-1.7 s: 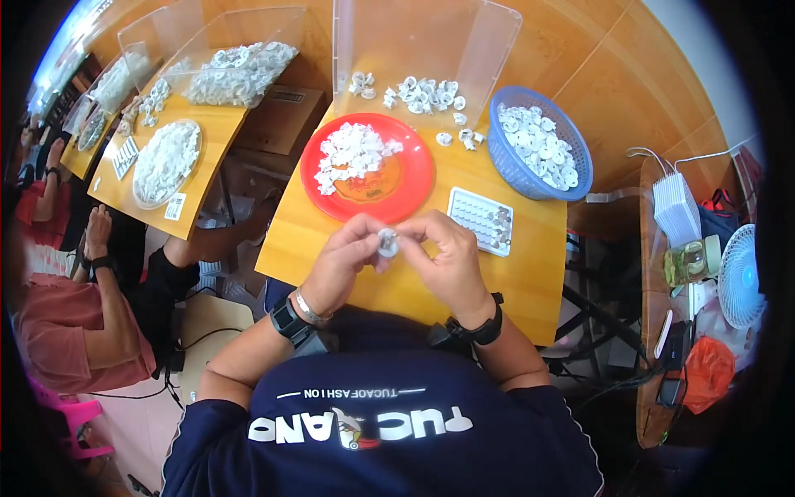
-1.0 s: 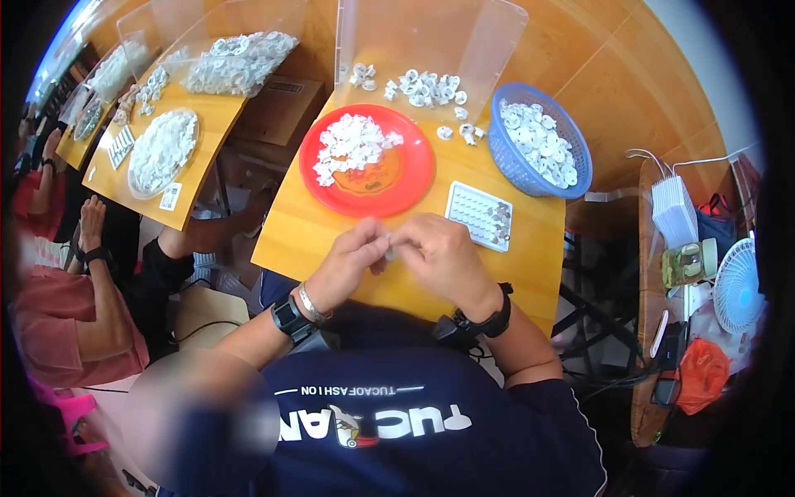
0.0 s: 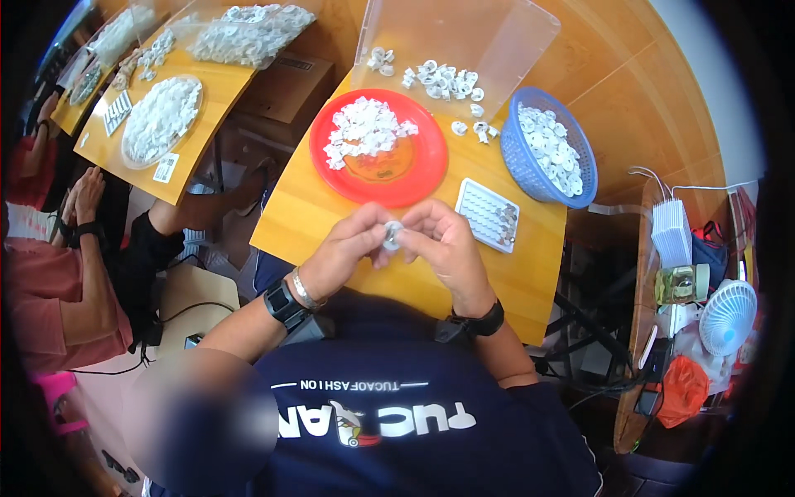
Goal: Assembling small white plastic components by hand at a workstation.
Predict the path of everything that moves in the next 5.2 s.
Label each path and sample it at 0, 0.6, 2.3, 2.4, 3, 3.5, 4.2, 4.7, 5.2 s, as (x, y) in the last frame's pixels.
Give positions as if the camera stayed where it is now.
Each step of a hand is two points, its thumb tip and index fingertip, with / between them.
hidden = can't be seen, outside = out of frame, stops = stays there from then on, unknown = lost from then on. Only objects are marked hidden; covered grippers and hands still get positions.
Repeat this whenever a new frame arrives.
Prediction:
round white plastic housing: (393, 235) (393, 234) (389, 230) (379, 228) (347, 208) (358, 214) (351, 208) (330, 205) (335, 209)
left hand: (384, 227)/(396, 231) (383, 230)/(395, 232) (379, 232)/(391, 224) (368, 219)/(383, 221) (331, 198)/(347, 202) (348, 196)/(360, 206) (336, 197)/(348, 207) (311, 196)/(324, 204) (318, 199)/(331, 207)
right hand: (398, 234)/(404, 225) (399, 232)/(402, 225) (395, 228)/(397, 226) (390, 224)/(390, 223) (356, 206)/(358, 195) (361, 207)/(360, 208) (369, 198)/(371, 190) (392, 123)/(399, 124) (401, 149)/(406, 148)

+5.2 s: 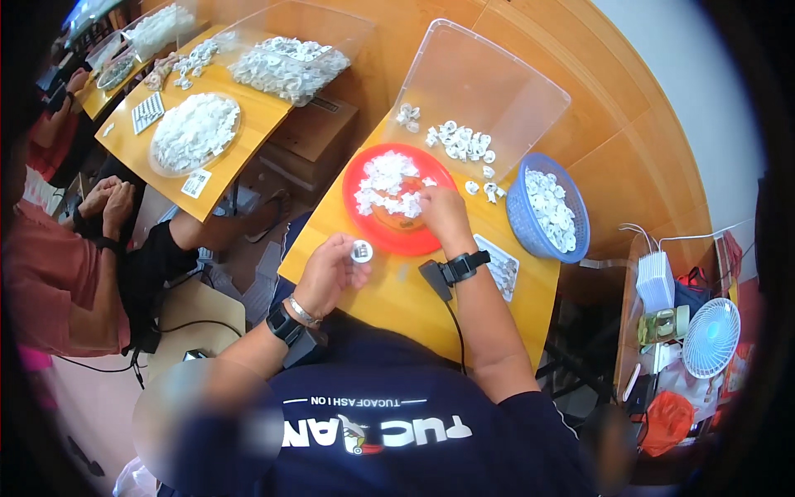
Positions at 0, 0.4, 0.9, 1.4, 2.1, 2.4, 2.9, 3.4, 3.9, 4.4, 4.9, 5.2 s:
round white plastic housing: (361, 251) (379, 252) (405, 276) (402, 286) (401, 277) (400, 277) (400, 277) (398, 273) (401, 277) (407, 270) stops
small white plastic insert: hidden hidden (411, 260) (416, 276) (406, 272) (405, 272) (402, 268) (408, 266) (405, 272) hidden hidden hidden
left hand: (346, 240)/(358, 249) (367, 239)/(378, 249) (395, 255)/(405, 265) (392, 265)/(405, 277) (387, 262)/(399, 272) (386, 262)/(398, 273) (388, 264)/(399, 273) (387, 260)/(401, 269) (388, 264)/(401, 270) (396, 254)/(410, 259) (399, 255)/(408, 262) (406, 262)/(413, 261)
right hand: (419, 202)/(423, 202) (437, 212)/(433, 211) (422, 260)/(413, 253) (421, 278)/(417, 266) (413, 272)/(406, 269) (413, 272)/(406, 271) (412, 266)/(407, 263) (417, 263)/(413, 263) (416, 274)/(412, 267) (420, 269)/(419, 263) (421, 266)/(419, 259) (426, 267)/(425, 258)

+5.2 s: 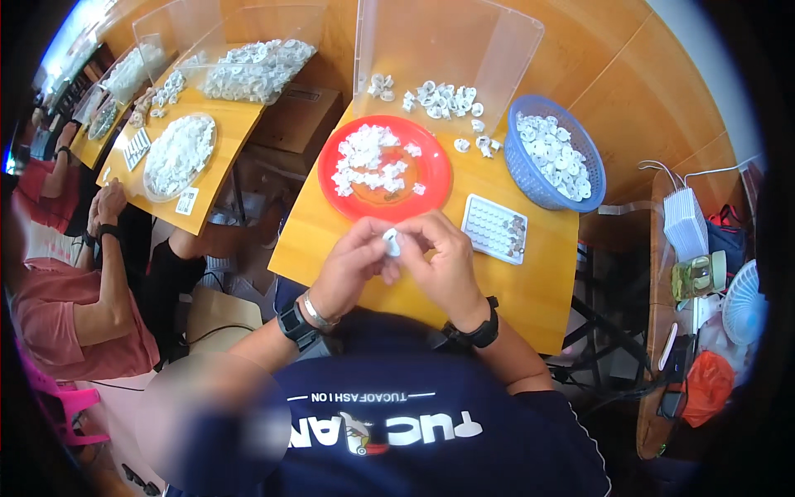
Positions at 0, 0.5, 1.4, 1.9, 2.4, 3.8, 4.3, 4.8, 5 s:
round white plastic housing: (391, 242) (386, 232) (398, 248) (401, 255) (401, 251) (392, 248) stops
left hand: (381, 237)/(392, 234) (381, 236)/(385, 225) (389, 257)/(389, 243) (387, 266)/(389, 251) (383, 255)/(387, 245) (376, 241)/(383, 241) (378, 249)/(387, 233) stops
right hand: (405, 239)/(402, 230) (395, 243)/(398, 226) (404, 256)/(408, 244) (407, 262)/(408, 251) (401, 260)/(406, 249) (399, 251)/(400, 239) (401, 250)/(394, 240) (404, 249)/(397, 239) (402, 249)/(401, 239)

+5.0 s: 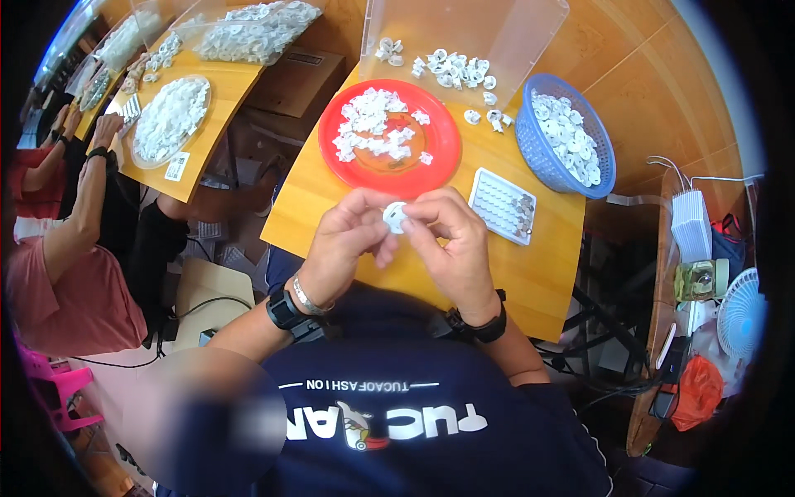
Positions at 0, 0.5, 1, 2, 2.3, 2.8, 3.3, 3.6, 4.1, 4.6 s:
round white plastic housing: (396, 217) (400, 216) (397, 218) (397, 216) (402, 219) (397, 215) (392, 212) (397, 213) (578, 133) hidden
left hand: (384, 223)/(396, 203) (392, 228)/(402, 201) (390, 231)/(400, 203) (387, 222)/(392, 208) (388, 224)/(394, 209) (392, 224)/(398, 208) (384, 219)/(393, 207) (386, 221)/(398, 206) (364, 213)/(378, 203) (361, 207)/(374, 201)
right hand: (409, 222)/(409, 212) (412, 214)/(414, 213) (408, 218)/(412, 215) (402, 223)/(407, 214) (407, 223)/(412, 219) (407, 215)/(407, 213) (398, 218)/(405, 215) (405, 214)/(406, 212) (578, 131)/(577, 127) (475, 119)/(481, 117)

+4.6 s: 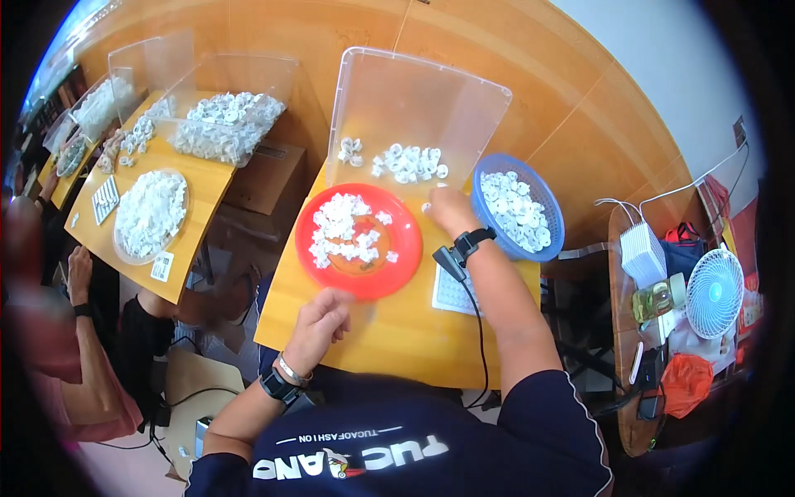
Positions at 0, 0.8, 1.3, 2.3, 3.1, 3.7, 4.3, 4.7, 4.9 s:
round white plastic housing: (427, 207) (374, 244) (375, 241) (372, 244) (362, 243) (366, 245) (400, 243) (394, 241) (393, 242)
white button battery tray: (460, 287) (460, 287) (460, 287) (460, 287) (460, 287) (457, 275) (450, 254) stops
left hand: (341, 309)/(352, 301) (372, 237)/(378, 241) (358, 231)/(370, 234) (354, 236)/(370, 234) (349, 241)/(365, 232) (354, 240)/(364, 236) (389, 239)/(398, 236) (382, 234)/(391, 236) (380, 233)/(390, 236)
right hand: (430, 207)/(435, 204) (379, 258)/(384, 235) (373, 259)/(381, 232) (372, 256)/(381, 233) (407, 264)/(409, 242) (462, 305)/(482, 270) (464, 257)/(464, 249) (465, 254)/(463, 251) (456, 252)/(456, 249)

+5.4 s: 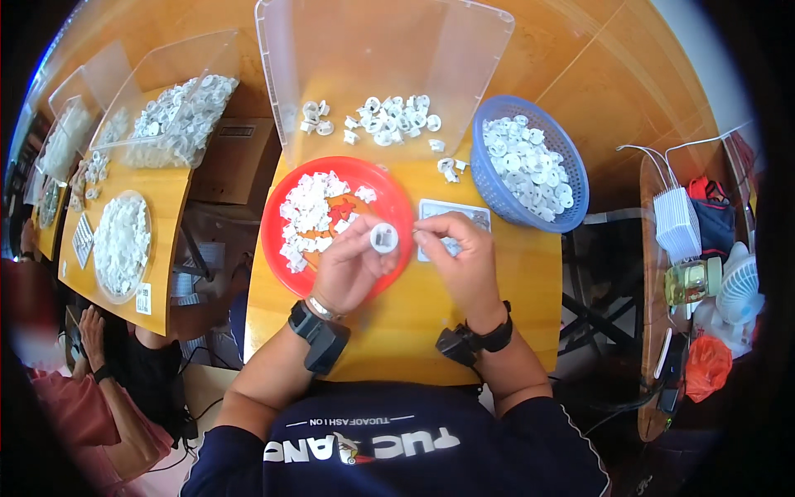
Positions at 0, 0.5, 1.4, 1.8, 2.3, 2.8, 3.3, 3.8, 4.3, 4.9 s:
left hand: (366, 230)/(379, 228) (382, 237)/(391, 235) (373, 238)/(387, 235) (376, 239)/(389, 237) (371, 235)/(387, 235) (363, 237)/(375, 234) (362, 236)/(375, 230) (365, 233)/(376, 230) (366, 234)/(380, 232) (378, 235)/(389, 236)
right hand: (422, 236)/(423, 227) (406, 246)/(408, 241) (402, 247)/(405, 243) (402, 245)/(404, 240) (396, 244)/(402, 243) (478, 229)/(477, 225) (478, 261)/(484, 259) (475, 256)/(479, 256) (472, 254)/(479, 256) (409, 247)/(415, 244)

